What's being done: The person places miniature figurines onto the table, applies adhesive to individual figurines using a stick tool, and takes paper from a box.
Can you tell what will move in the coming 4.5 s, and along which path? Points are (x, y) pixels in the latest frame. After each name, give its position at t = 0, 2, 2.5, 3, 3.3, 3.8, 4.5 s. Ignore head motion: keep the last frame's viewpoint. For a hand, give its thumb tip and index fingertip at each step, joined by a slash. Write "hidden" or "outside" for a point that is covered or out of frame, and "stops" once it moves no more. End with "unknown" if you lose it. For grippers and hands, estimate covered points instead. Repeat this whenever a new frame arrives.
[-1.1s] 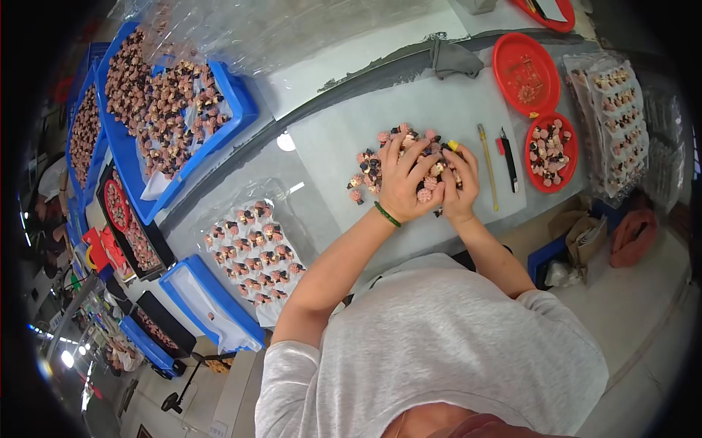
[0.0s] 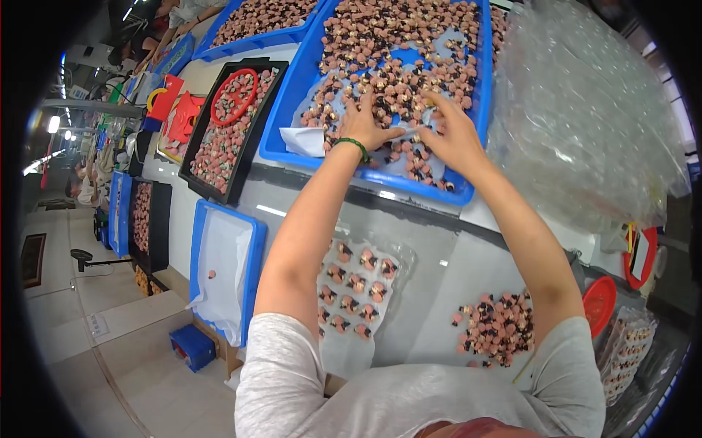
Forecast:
wooden brush stick with yellow end: (535, 354) (535, 354) (535, 354) (535, 354) (535, 354) (535, 354) (570, 380)
handful of pink and black figurines: (401, 104) (390, 70) (491, 338) (510, 336) (497, 331) (497, 338) (497, 338)
left hand: (399, 134)/(368, 89) (402, 88)/(384, 52) (482, 343)/(501, 316) (502, 343)/(526, 328) (489, 350)/(514, 326) (454, 357)/(460, 341) (474, 347)/(475, 331)
right hand: (424, 127)/(426, 92) (376, 67)/(381, 54) (479, 342)/(497, 316) (504, 342)/(528, 327) (509, 321)/(529, 310) (527, 360)/(540, 358) (579, 380)/(589, 370)

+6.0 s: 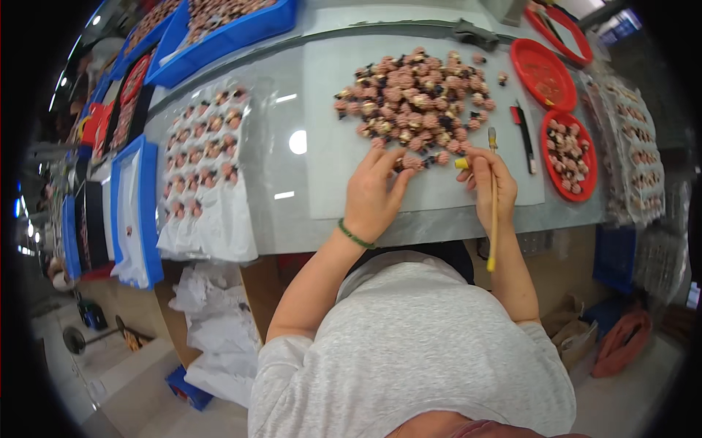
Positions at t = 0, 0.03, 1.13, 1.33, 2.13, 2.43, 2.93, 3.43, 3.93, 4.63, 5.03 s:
wooden brush stick with yellow end: (494, 200) (494, 196) (462, 204) (455, 200) (448, 204) (447, 205) (448, 205) (448, 205) (447, 206) (445, 208) (443, 210)
black craft knife: (525, 137) (525, 137) (466, 175) (465, 178) (465, 182) (465, 182) (465, 181) (465, 180) (465, 185) (464, 188) (462, 193)
pink-haired miniature figurine: (410, 162) (410, 163) (414, 169) (415, 172) stops
left hand: (409, 175)/(402, 155) (408, 175)/(400, 156) (418, 181)/(415, 160) (417, 185)/(415, 161) (419, 189)/(417, 170) (419, 189)/(417, 167) (419, 189)/(417, 171) (419, 187)/(417, 176) (419, 188)/(417, 169) stops
right hand: (477, 159)/(468, 152) (480, 155)/(475, 146) (441, 171)/(438, 158) (431, 179)/(433, 163) (428, 184)/(429, 170) stops

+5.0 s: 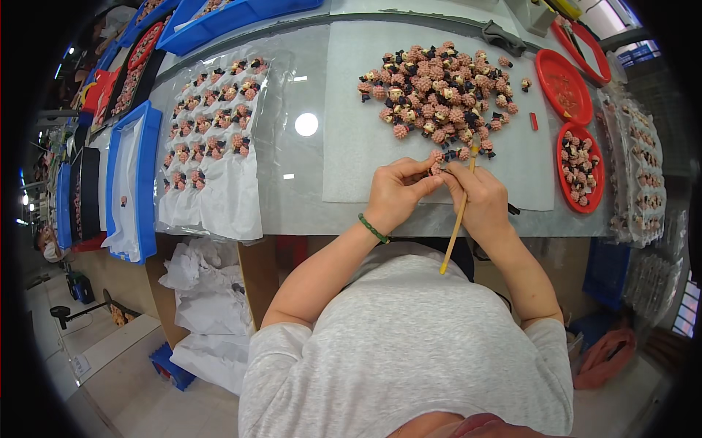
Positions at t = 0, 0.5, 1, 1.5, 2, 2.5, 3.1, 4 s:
wooden brush stick with yellow end: (462, 206) (464, 204) (463, 203) (463, 202) (461, 200) (465, 200) (474, 194) (472, 194)
black craft knife: (483, 191) (488, 187) (486, 188) (487, 188) (486, 186) (485, 186) (490, 169) (489, 169)

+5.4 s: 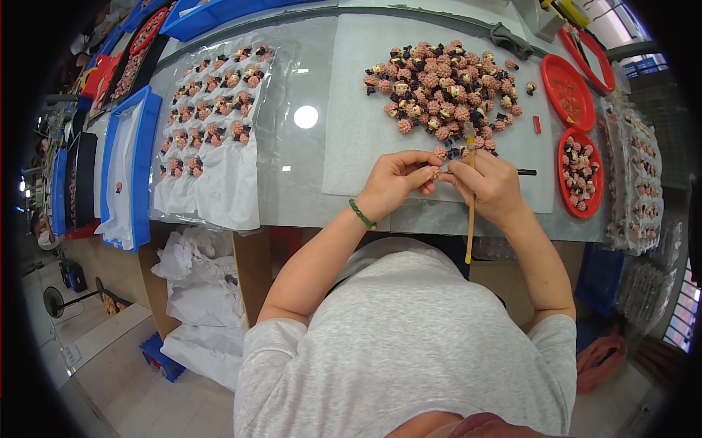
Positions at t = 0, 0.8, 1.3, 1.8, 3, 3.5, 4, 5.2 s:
wooden brush stick with yellow end: (472, 195) (522, 193) (526, 191) (482, 217) (480, 216) (480, 220) (480, 219) (571, 131)
black craft knife: (491, 172) (526, 166) (532, 169) (536, 180) stops
pink-haired miniature figurine: (433, 172) (435, 164) (448, 164) (471, 176) (474, 175) (471, 175) (472, 175) (569, 104)
left hand: (431, 170)/(440, 163) (428, 169)/(430, 157) (427, 167)/(436, 151) (441, 174)/(435, 162) (443, 179)/(446, 156) (442, 175)/(447, 157) (442, 175)/(449, 155) (436, 168)/(439, 159)
right hand: (448, 178)/(457, 168) (518, 158)/(524, 145) (523, 156)/(534, 144) (450, 193)/(462, 173) (454, 185)/(464, 169) (454, 191)/(468, 176) (456, 189)/(470, 177) (567, 110)/(568, 107)

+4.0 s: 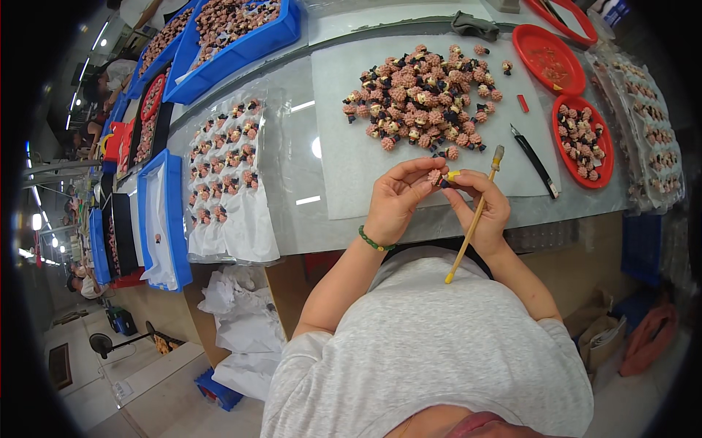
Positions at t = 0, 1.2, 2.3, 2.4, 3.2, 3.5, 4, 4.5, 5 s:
wooden brush stick with yellow end: (477, 216) (562, 99) (471, 204) (470, 205) (469, 209) (469, 212) (508, 180) (508, 169) (445, 189)
pink-haired miniature figurine: (438, 177) (545, 71) (537, 49) stops
pink-haired miniature figurine: hidden (428, 162) (434, 177) (435, 175) (433, 176) (430, 177) (432, 175) (431, 178) (392, 177)
left hand: (429, 182)/(433, 160) (426, 175)/(430, 166) (422, 165)/(436, 163) (422, 165)/(436, 163) (418, 173)/(429, 159) (415, 169)/(430, 160) (418, 172)/(428, 159) (420, 176)/(427, 163) (385, 158)/(398, 149)
right hand: (448, 192)/(456, 177) (551, 78)/(551, 74) (444, 184)/(449, 167) (444, 185)/(449, 168) (439, 187)/(449, 175) (438, 191)/(447, 179) (489, 159)/(467, 139) (450, 170)/(449, 170) (436, 167)/(444, 165)

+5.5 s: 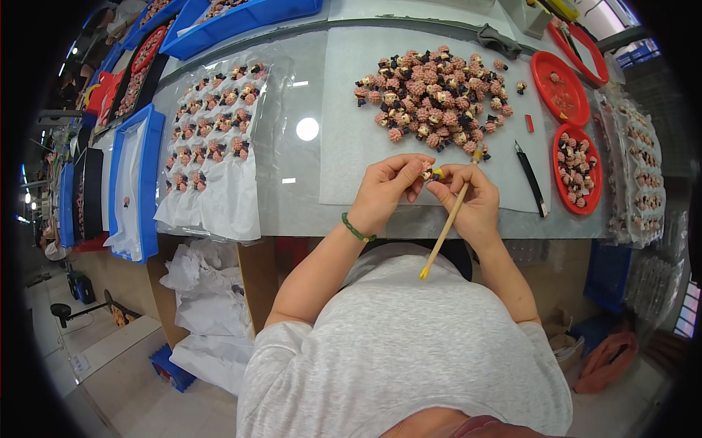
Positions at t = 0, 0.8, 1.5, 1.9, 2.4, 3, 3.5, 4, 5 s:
wooden brush stick with yellow end: (454, 211) (530, 177) (496, 199) (480, 208) (467, 211) (473, 207) (471, 207) (482, 167) (495, 171)
pink-haired miniature figurine: hidden hidden (404, 176) (407, 173) hidden hidden hidden (215, 181) (215, 181)
left hand: (421, 166)/(431, 162) (420, 166)/(431, 159) (425, 175)/(427, 162) (414, 162)/(423, 144) (420, 181)/(428, 162) (240, 166)/(225, 142) (240, 178)/(208, 161) (325, 278)/(328, 292) (344, 274)/(341, 275)
right hand: (432, 190)/(450, 189) (500, 164)/(474, 171) (461, 154)/(456, 155) (446, 174)/(461, 169) (427, 183)/(438, 177) (430, 163)/(425, 167) (431, 171)/(426, 174) (454, 136)/(467, 129) (457, 134)/(477, 135)

